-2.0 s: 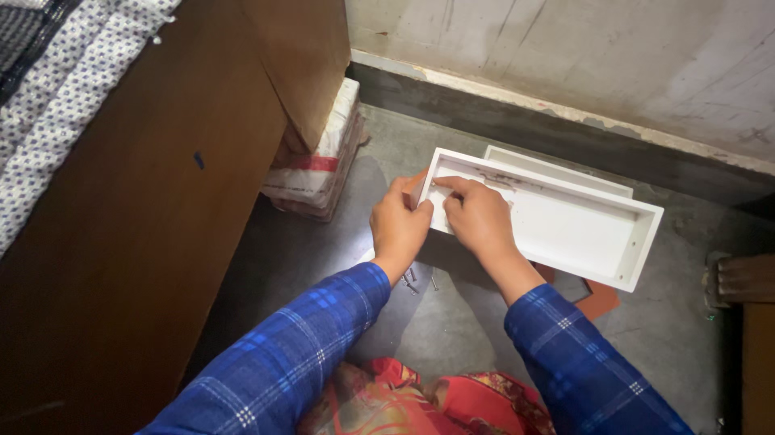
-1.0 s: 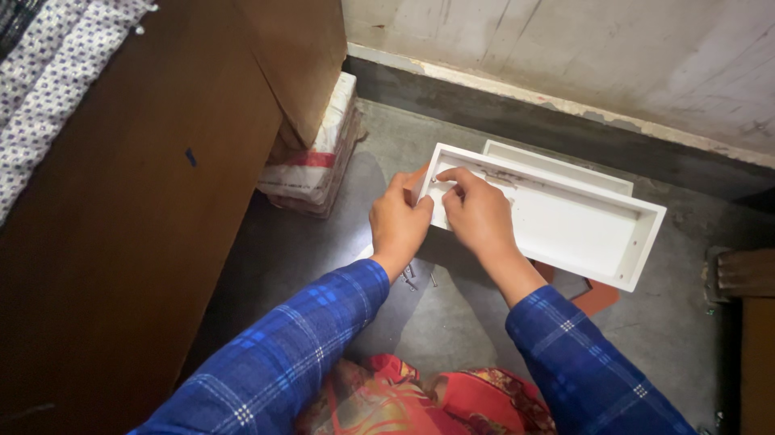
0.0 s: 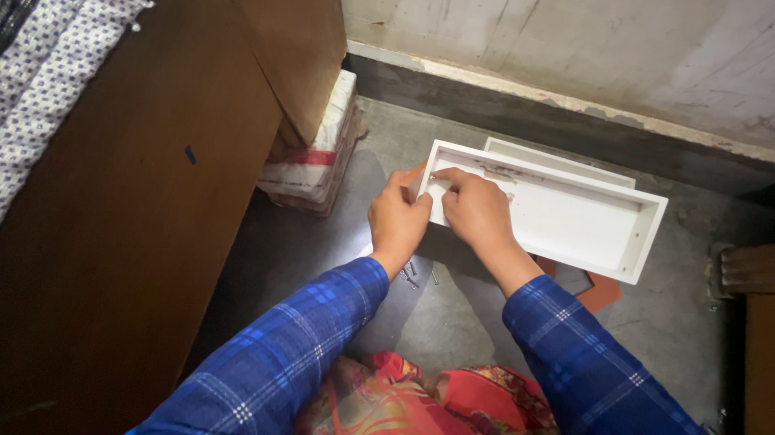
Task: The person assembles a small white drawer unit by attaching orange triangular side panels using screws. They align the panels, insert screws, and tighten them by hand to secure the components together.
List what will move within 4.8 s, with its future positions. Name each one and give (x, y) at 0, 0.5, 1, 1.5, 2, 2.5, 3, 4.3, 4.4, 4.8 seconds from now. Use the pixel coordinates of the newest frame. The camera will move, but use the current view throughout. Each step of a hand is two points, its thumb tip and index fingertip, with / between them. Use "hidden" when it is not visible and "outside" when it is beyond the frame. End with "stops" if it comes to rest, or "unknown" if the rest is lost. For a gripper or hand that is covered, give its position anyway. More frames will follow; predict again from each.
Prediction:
orange triangular side panel: (415, 176) (415, 177) (416, 177) (417, 177) (416, 178) (416, 178) (416, 179) (417, 179) (416, 180) (437, 179)
small metal screw: (434, 176) (433, 177) (434, 179) (435, 178) (434, 179) (435, 179) (435, 179) (434, 180) (433, 180) (448, 184)
left hand: (425, 195)/(415, 175) (426, 195)/(415, 176) (429, 195)/(418, 178) (428, 195)/(416, 174) (428, 195)/(417, 176) (428, 197)/(416, 180) (427, 198)/(417, 179) (429, 197)/(416, 180) (429, 196)/(415, 182) (439, 207)/(429, 190)
right hand: (451, 195)/(436, 176) (451, 190)/(437, 176) (439, 182)/(441, 175) (442, 175)/(439, 182) (435, 180)/(440, 180) (438, 173)/(438, 177) (438, 180)/(440, 174) (433, 275)/(438, 268) (431, 283)/(440, 271) (434, 287)/(438, 282)

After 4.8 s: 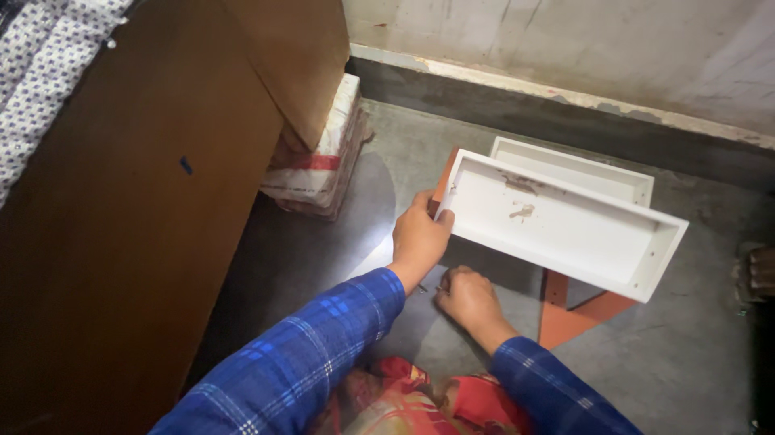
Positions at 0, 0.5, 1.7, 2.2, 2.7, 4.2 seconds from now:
white drawer tray with scuffed base: (558, 225) (538, 244) (576, 270) (523, 286) (524, 296) (490, 277)
orange triangular side panel: (443, 184) (467, 156) (571, 167) (552, 168) (523, 176) (590, 234)
small metal screw: (454, 188) hidden hidden hidden hidden (576, 251)
small metal screw: (438, 289) (553, 243) (585, 257) (569, 280) hidden hidden
left hand: (446, 212)/(436, 195) (466, 191)/(470, 167) (515, 215)/(502, 158) (519, 223)/(509, 194) (532, 273)/(504, 219) (558, 216)/(557, 207)
right hand: (442, 291)/(447, 286) (552, 246)/(547, 234) (568, 222)/(560, 210) (553, 239)/(548, 234) (555, 240)/(556, 240) (600, 209)/(595, 205)

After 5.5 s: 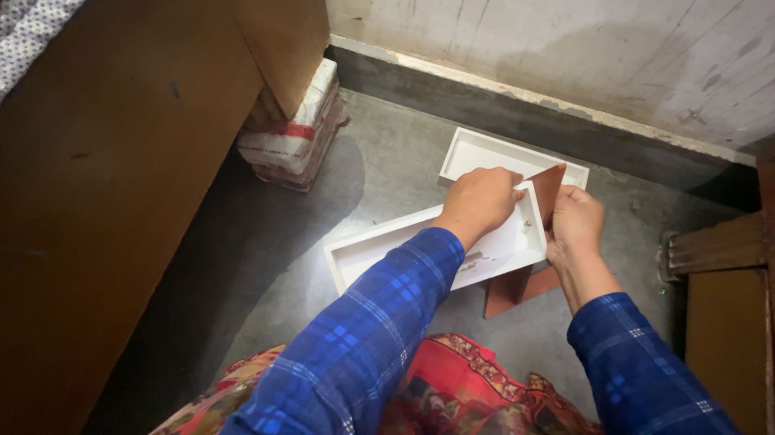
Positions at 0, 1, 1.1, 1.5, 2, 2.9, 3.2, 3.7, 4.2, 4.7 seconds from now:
white drawer tray with scuffed base: (454, 248) (457, 251) (459, 255) (462, 252) (461, 257) (463, 251) (464, 248) (467, 243) (492, 229) (497, 237)
orange triangular side panel: (544, 211) (547, 208) (545, 212) (548, 216) (551, 216) (550, 216) (544, 202) (539, 186) (548, 152) (548, 138)
small metal screw: (528, 224) (532, 220) (534, 221) (539, 220) (541, 222) (538, 215) (538, 210) (536, 205) hidden hidden
left hand: (520, 196)/(519, 182) (517, 189)/(520, 179) (517, 189)/(520, 179) (517, 187)/(520, 179) (520, 189)/(524, 180) (520, 189)/(528, 164) (520, 182)/(524, 161) (519, 189)/(517, 150) (520, 199)/(524, 131) (523, 204)/(533, 137)
right hand: (547, 190)/(546, 191) (549, 188)/(549, 187) (548, 187)/(547, 186) (549, 182)/(547, 183) (550, 183)/(550, 184) (547, 176)/(546, 178) (551, 171)/(551, 171) (543, 164)/(541, 164) (551, 159)/(553, 156) (541, 167)/(537, 154)

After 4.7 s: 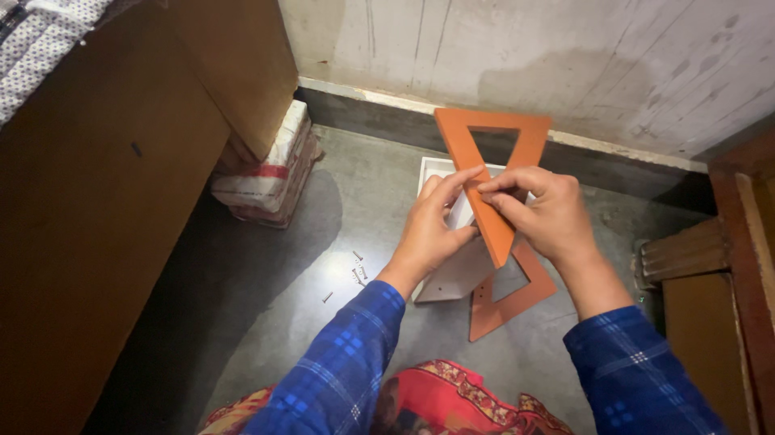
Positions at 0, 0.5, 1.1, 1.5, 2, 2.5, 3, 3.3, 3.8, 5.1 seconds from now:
white drawer tray with scuffed base: (458, 263) (433, 250) (437, 263) (435, 258) (444, 261) (449, 262) (443, 263) (451, 259) (452, 262) (389, 272)
orange triangular side panel: (493, 167) (474, 159) (427, 157) (449, 154) (499, 166) (500, 165) (506, 168) (505, 164) (503, 165) (520, 203)
small metal screw: (478, 190) (447, 192) (425, 191) (439, 192) (443, 207) (441, 203) (439, 199) (438, 197) (440, 196) hidden
left hand: (480, 230)/(479, 167) (438, 218)/(435, 152) (447, 231)/(417, 165) (442, 228)/(426, 161) (446, 225)/(436, 170) (443, 226)/(441, 183) (445, 228)/(442, 189) (446, 226)/(443, 183) (444, 222)/(439, 183) (467, 196)/(469, 200)
right hand: (490, 195)/(485, 183) (452, 195)/(454, 186) (433, 195)/(430, 190) (444, 197)/(446, 188) (452, 209)/(451, 199) (445, 211)/(451, 212) (447, 200)/(451, 202) (450, 199)/(450, 197) (450, 198)/(450, 196) (510, 198)/(504, 196)

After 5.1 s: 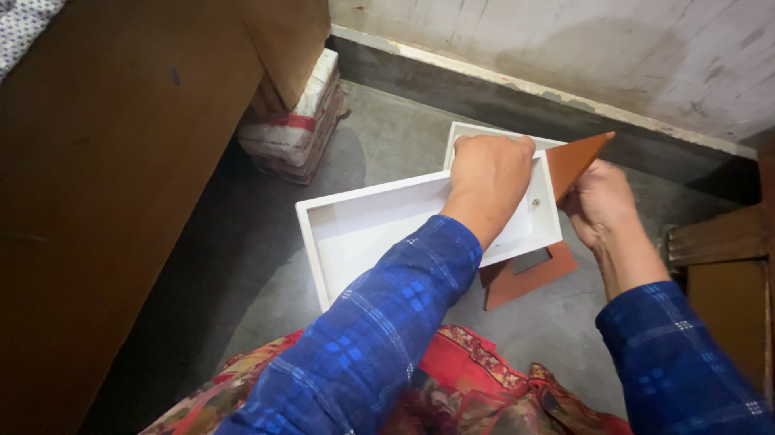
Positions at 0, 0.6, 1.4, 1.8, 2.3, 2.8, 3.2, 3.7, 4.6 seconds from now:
white drawer tray with scuffed base: (424, 230) (428, 232) (487, 248) (512, 203) (501, 130) (498, 170) (503, 185) (500, 191) (518, 222)
orange triangular side panel: (569, 169) (566, 168) (516, 118) (417, 106) (364, 133) (375, 151) (393, 150) (388, 150) (423, 164)
small metal screw: (535, 202) (539, 198) (474, 139) (445, 113) (434, 125) (422, 138) (415, 147) (410, 146) (430, 172)
left hand: (517, 156)/(517, 161) (516, 153)/(514, 153) (492, 152)/(494, 110) (440, 125)/(409, 123) (394, 129)/(376, 144) (388, 152)/(381, 155) (399, 158)/(405, 149) (392, 163)/(393, 156) (410, 193)/(414, 181)
right hand: (558, 164)/(552, 161) (567, 164)/(549, 160) (526, 148)/(521, 121) (508, 135)/(508, 105) (446, 264)/(446, 262) (396, 259)/(399, 263) (385, 263)/(383, 257) (391, 285)/(390, 280) (423, 200)/(424, 193)

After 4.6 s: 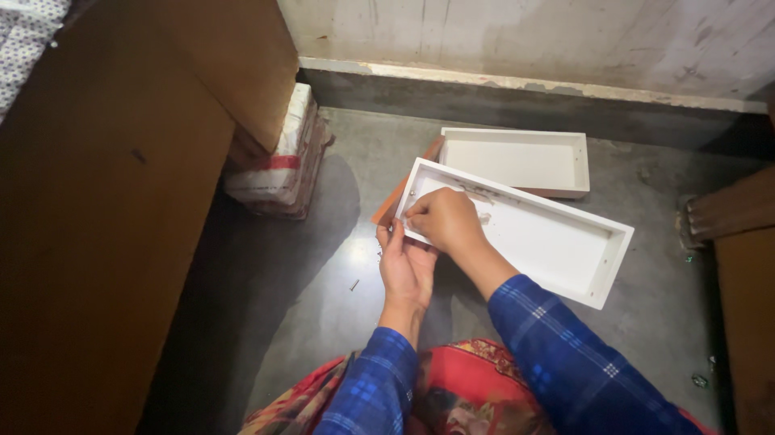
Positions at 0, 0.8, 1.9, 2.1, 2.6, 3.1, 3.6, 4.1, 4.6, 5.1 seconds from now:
right hand: (410, 223)/(411, 215) (413, 227)/(415, 222) (416, 222)/(414, 224) (414, 221)/(413, 225) (413, 218)/(412, 224) (412, 215)/(410, 218) (409, 217)/(411, 221) (409, 217)/(410, 220) (413, 215)/(414, 217) (425, 229)/(421, 225)

